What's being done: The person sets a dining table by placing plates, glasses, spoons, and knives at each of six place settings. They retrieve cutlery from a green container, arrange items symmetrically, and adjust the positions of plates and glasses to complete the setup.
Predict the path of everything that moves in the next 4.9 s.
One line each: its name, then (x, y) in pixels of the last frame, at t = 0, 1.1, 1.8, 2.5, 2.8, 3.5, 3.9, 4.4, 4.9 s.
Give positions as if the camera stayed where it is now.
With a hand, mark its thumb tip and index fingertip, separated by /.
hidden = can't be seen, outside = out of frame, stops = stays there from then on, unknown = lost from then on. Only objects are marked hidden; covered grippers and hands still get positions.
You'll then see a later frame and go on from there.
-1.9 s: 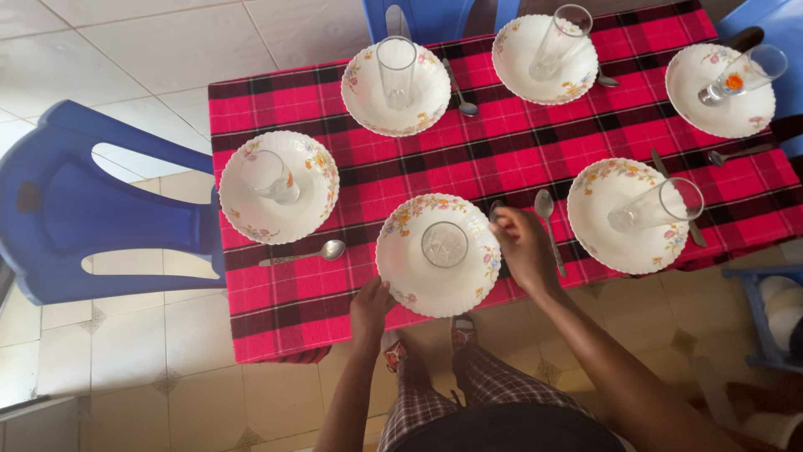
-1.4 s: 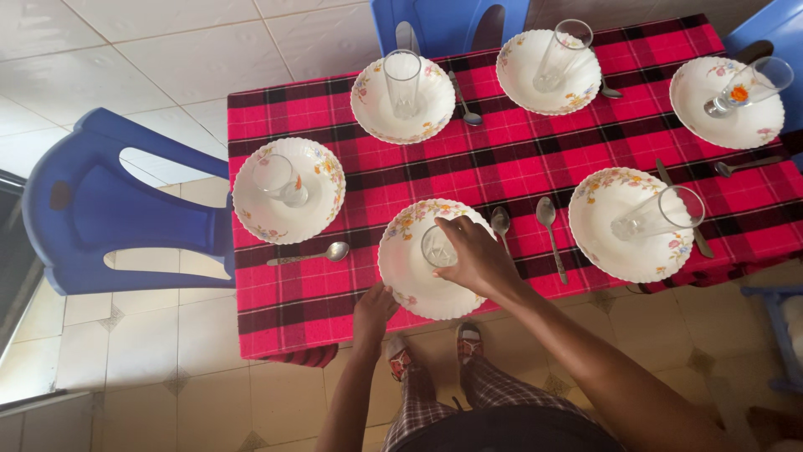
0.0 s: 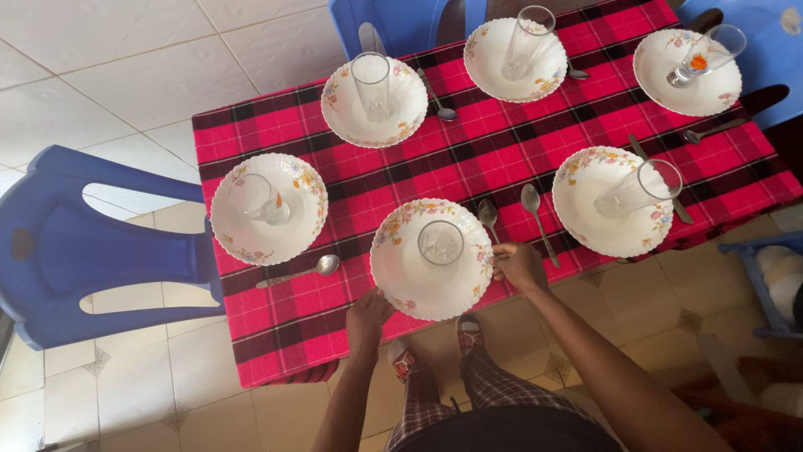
left hand: (378, 293)/(387, 288) (354, 172)/(347, 166) (357, 141)/(354, 136) (352, 143)/(349, 139) (351, 140)/(351, 140) (356, 150)/(351, 147) (356, 168)/(354, 167) (303, 235)/(273, 232) (292, 206)/(240, 177)
right hand: (490, 259)/(491, 249) (451, 128)/(446, 136) (413, 127)/(410, 128) (408, 130)/(405, 133) (415, 115)/(427, 112) (367, 105)/(358, 54) (381, 115)/(385, 54) (414, 132)/(415, 117) (400, 184)/(399, 175)

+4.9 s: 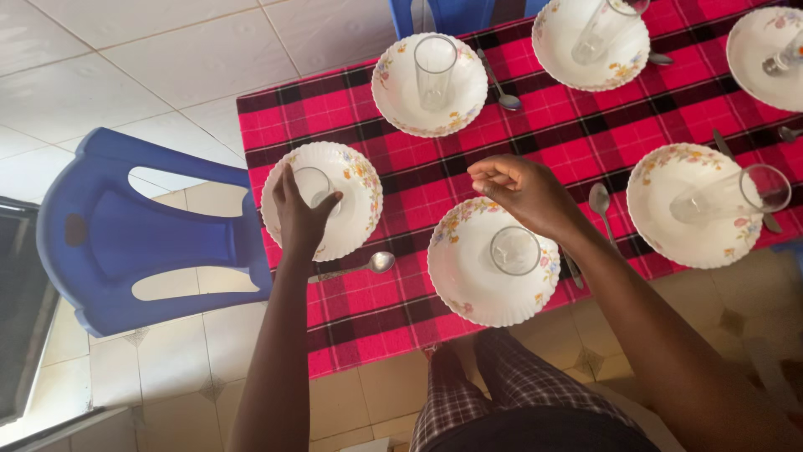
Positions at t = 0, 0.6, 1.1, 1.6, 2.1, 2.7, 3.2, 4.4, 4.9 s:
steel table knife: (745, 180) (745, 180) (745, 180) (745, 180) (745, 180) (745, 180) (745, 180) (749, 156) (758, 156)
steel spoon: (605, 216) (605, 216) (605, 216) (605, 216) (605, 216) (605, 216) (605, 216) (630, 196) (634, 194)
left hand: (340, 197)/(285, 163) (328, 201)/(283, 168) (311, 200)/(244, 186) (427, 270)/(428, 255) (679, 248)/(680, 234) (632, 242)/(615, 236) (615, 245)/(600, 241) (641, 229)/(623, 226) (650, 225)/(630, 218)
right hand: (477, 185)/(472, 173) (479, 193)/(475, 182) (518, 171)/(506, 168) (575, 245)/(561, 244) (759, 227)/(728, 231) outside outside (781, 191)/(788, 185) (782, 190)/(787, 187)

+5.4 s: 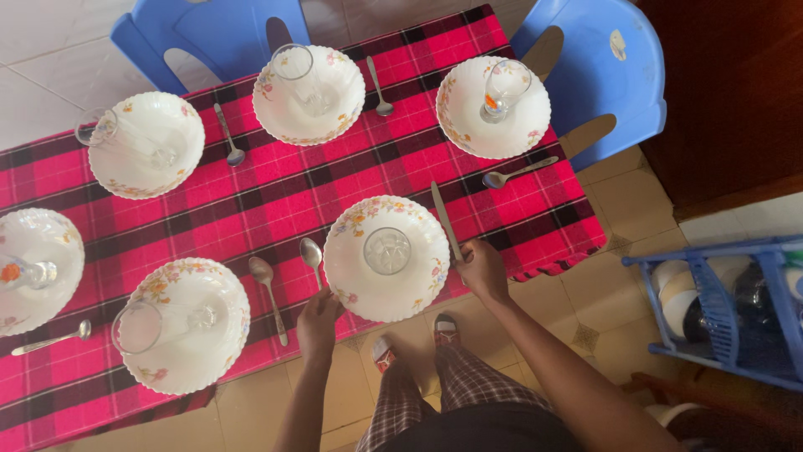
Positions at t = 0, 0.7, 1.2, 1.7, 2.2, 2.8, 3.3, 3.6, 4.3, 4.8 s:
left hand: (334, 297)/(331, 286) (362, 287)/(343, 261) (382, 284)/(341, 240) (377, 278)/(364, 245) (326, 305)/(315, 307) (326, 310)/(317, 294) (326, 307)/(318, 292) (327, 306)/(317, 292) (326, 313)/(325, 305) (471, 304)/(472, 296)
right hand: (454, 260)/(461, 257) (412, 278)/(408, 225) (401, 283)/(396, 225) (395, 275)/(395, 240) (420, 275)/(419, 243) (428, 279)/(430, 254) (427, 278)/(428, 253) (428, 278)/(429, 253) (459, 249)/(457, 240) (539, 247)/(534, 239)

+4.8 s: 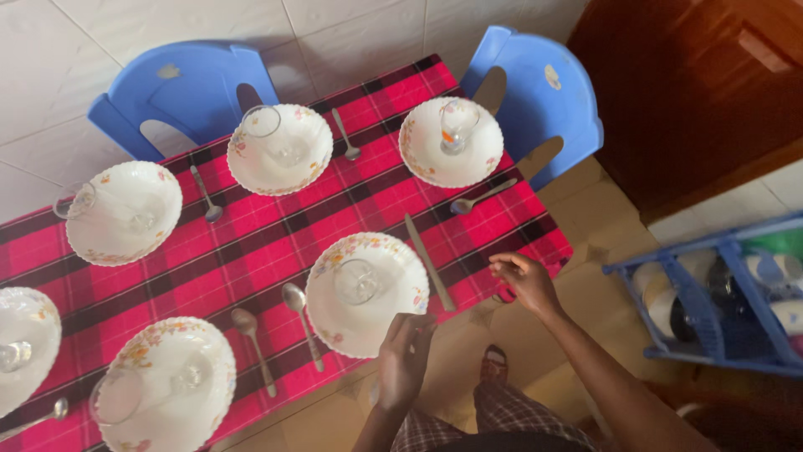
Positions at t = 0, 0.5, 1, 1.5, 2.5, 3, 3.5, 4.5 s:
steel spoon: (481, 197) (481, 197) (481, 197) (481, 197) (481, 197) (458, 186) (479, 197) (410, 54)
left hand: (428, 326)/(429, 318) (485, 258)/(478, 255) (480, 223)/(462, 231) (478, 210)/(465, 225) (537, 195)/(530, 199) (506, 191)/(498, 196) (497, 193)/(487, 197) (506, 162)/(498, 171)
right hand: (497, 265)/(492, 258) (597, 198)/(587, 196) (575, 127)/(562, 132) (549, 102)/(542, 111) (526, 139)/(521, 145) (488, 172)/(474, 164) (495, 176)/(489, 174) (438, 52)/(433, 58)

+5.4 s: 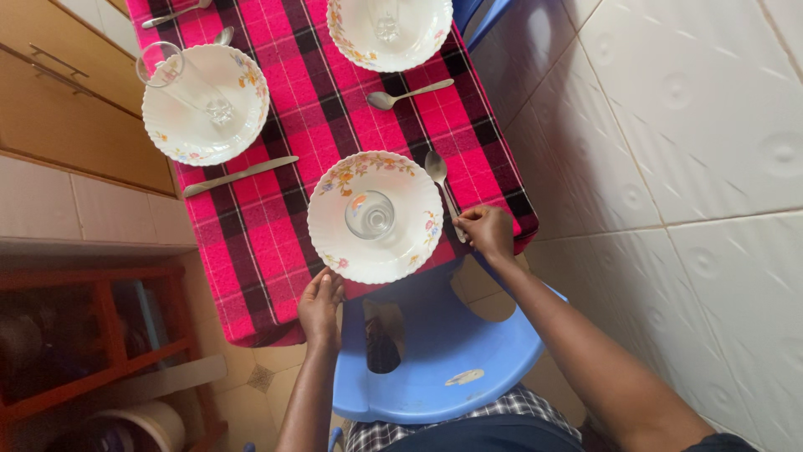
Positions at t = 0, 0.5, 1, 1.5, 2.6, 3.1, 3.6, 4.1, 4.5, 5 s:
left hand: (325, 277)/(328, 269) (331, 261)/(329, 248) (326, 268)/(320, 255) (326, 269)/(319, 254) (329, 270)/(323, 255) (330, 268)/(323, 254) (371, 257)/(341, 229) (378, 246)/(353, 214) (375, 249)/(352, 217) (328, 275)/(328, 267)
right hand: (456, 220)/(461, 221) (444, 208)/(444, 201) (436, 215)/(434, 207) (447, 209)/(447, 209) (455, 220)/(459, 206) (456, 218)/(460, 206) (416, 233)/(412, 196) (388, 240)/(390, 207) (392, 242)/(394, 204) (481, 210)/(483, 218)

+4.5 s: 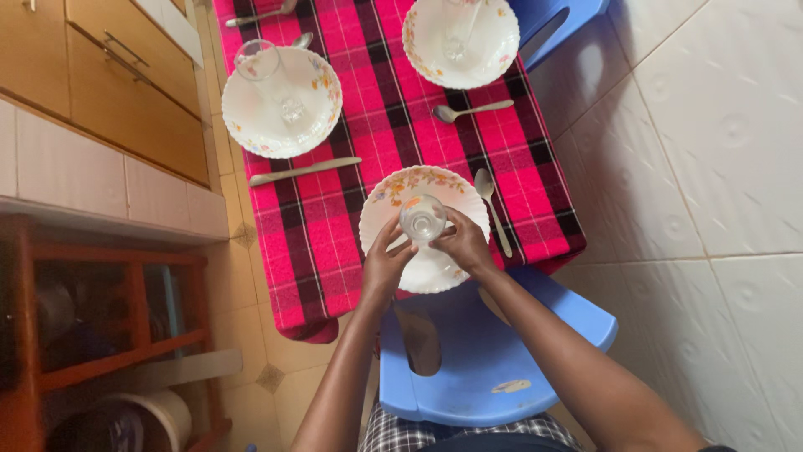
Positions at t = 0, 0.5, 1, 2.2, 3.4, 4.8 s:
left hand: (415, 246)/(396, 215) (363, 270)/(362, 264) (368, 270)/(361, 261) (392, 303)/(372, 285) (153, 323)/(175, 307) outside
right hand: (430, 242)/(435, 208) (515, 223)/(515, 232) (518, 231)/(513, 234) (491, 256)/(483, 259) (235, 265)/(238, 263) outside

